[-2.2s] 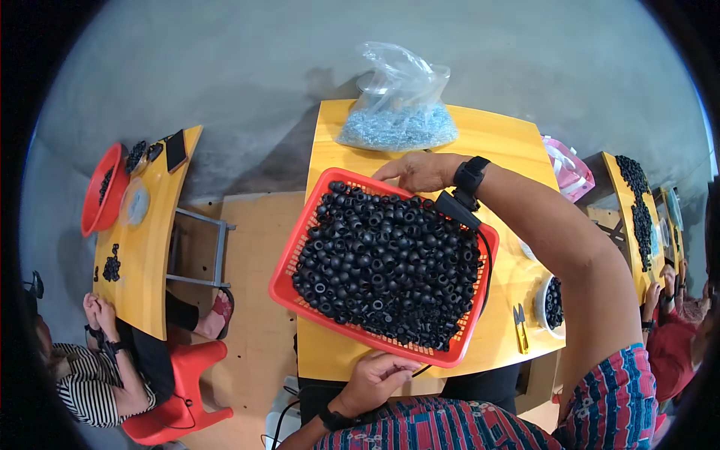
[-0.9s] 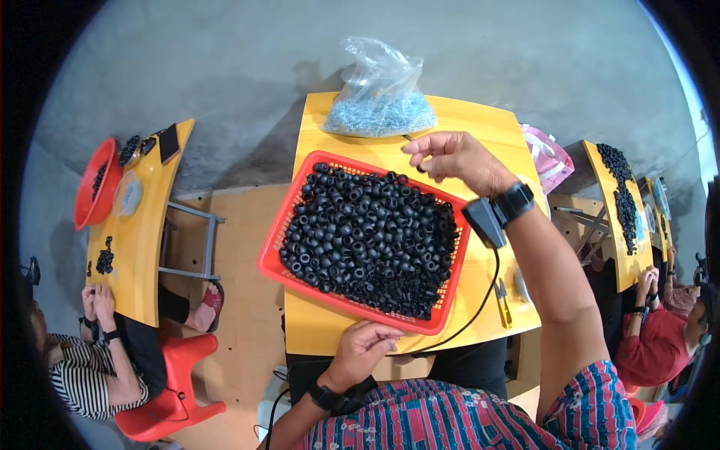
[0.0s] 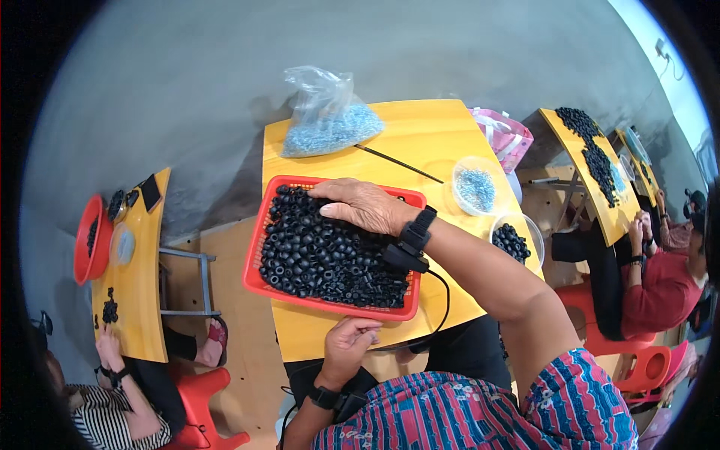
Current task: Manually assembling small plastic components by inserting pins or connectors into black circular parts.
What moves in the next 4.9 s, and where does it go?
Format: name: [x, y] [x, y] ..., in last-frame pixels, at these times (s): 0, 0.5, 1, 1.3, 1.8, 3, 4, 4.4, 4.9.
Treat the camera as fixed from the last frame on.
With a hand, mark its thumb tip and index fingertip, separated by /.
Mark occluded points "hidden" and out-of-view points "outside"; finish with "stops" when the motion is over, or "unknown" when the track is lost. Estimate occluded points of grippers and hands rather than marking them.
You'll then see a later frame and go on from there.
red basket of black parts: [335, 246] [335, 246] [337, 234] [332, 217] [326, 202] stops
right hand: [323, 215]/[316, 191] [394, 323]/[394, 288] [408, 303]/[394, 293] [400, 281]/[386, 274] [396, 260]/[384, 252] [504, 200]/[500, 192] [468, 197]/[461, 186] [466, 198]/[463, 193] [473, 185]/[473, 182]

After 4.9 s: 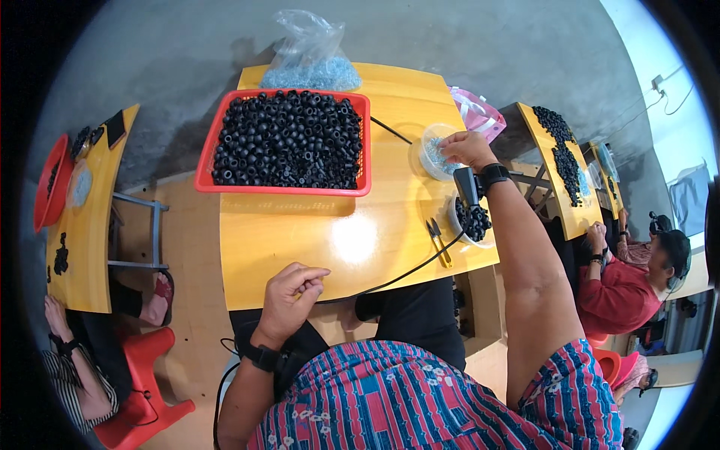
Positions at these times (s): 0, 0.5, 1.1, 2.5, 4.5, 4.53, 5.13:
pinch of small metal pins: [441, 148] [389, 204] [372, 221] stops
left hand: [317, 288]/[325, 274] [317, 288]/[325, 275] [316, 286]/[325, 274] [402, 293]/[416, 276] [314, 286]/[317, 275] stops
right hand: [440, 150]/[440, 148] [391, 211]/[389, 201] [442, 154]/[436, 147] [422, 204]/[421, 197] [341, 176]/[336, 167] [340, 174]/[335, 164] [328, 155]/[329, 142]

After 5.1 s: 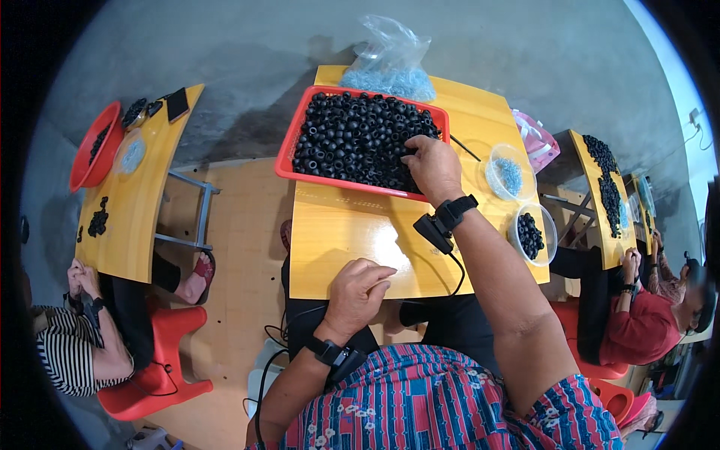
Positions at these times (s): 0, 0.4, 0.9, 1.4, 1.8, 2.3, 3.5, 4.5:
black round plastic cap: [409, 152] [405, 188] [404, 304] [396, 306] stops
left hand: [385, 283]/[390, 273] [378, 283]/[385, 274] [386, 301]/[399, 300] [390, 306]/[394, 303] stops
right hand: [408, 160]/[410, 148] [407, 196]/[407, 188] [408, 315]/[401, 304] [434, 284]/[433, 277] [440, 266]/[441, 253] [443, 258]/[445, 250] [444, 253]/[445, 253] [441, 246]/[439, 245]

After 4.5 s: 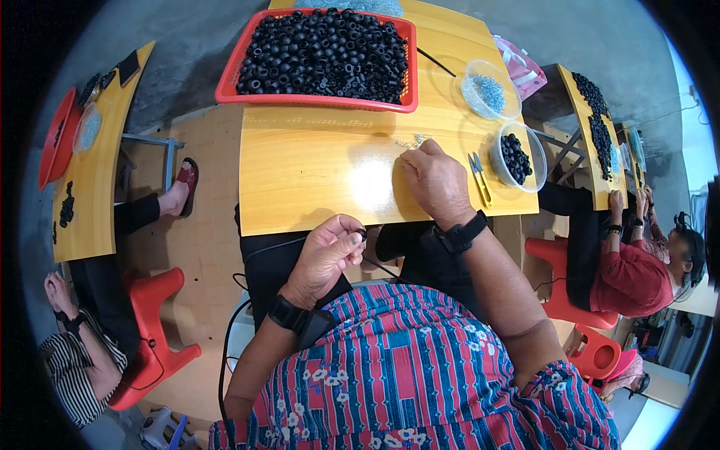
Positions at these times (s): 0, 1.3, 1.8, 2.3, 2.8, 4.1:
small metal pin: hidden hidden hidden [421, 156] [387, 211] hidden
right hand: [410, 166]/[410, 165] [412, 169]/[411, 168] [413, 166]/[415, 165] [422, 163]/[425, 155] [397, 211]/[393, 186] [394, 104]/[388, 96]

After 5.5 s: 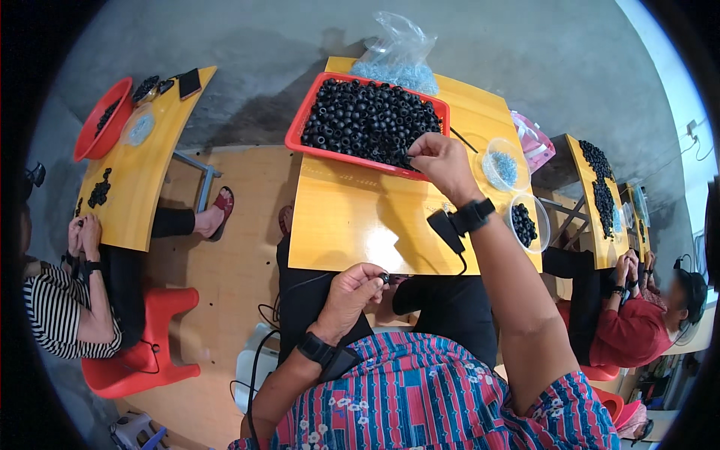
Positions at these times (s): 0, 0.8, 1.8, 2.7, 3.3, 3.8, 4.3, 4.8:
black round plastic cap: [384, 278] [379, 297] [379, 294] stops
small black plastic connector: [409, 157] [412, 276] [389, 291] stops
left hand: [377, 280]/[382, 274] [372, 301]/[377, 294] [370, 299]/[375, 288] [373, 297]/[374, 286] [376, 300]/[376, 286] [379, 300]/[377, 286] unknown
right hand: [417, 162]/[408, 153] [412, 282]/[411, 271] [387, 297]/[387, 287] [399, 292]/[391, 286] stops

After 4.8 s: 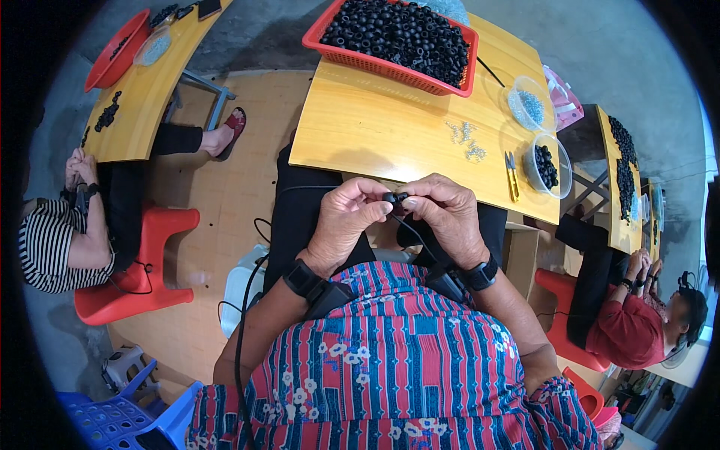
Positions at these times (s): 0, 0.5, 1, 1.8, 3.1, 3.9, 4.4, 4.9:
left hand: [386, 207]/[386, 191] [387, 205]/[387, 190] [383, 200]/[384, 190] [372, 192]/[379, 199] [375, 194]/[379, 195] [380, 202]/[390, 207] [381, 198]/[389, 211] [384, 195]/[397, 203]
right hand: [407, 203]/[403, 194] [406, 202]/[402, 193] [402, 201]/[399, 191] [399, 200]/[396, 190] [401, 199]/[395, 190] [403, 206]/[380, 196] [402, 208]/[382, 197] [403, 210]/[388, 194]

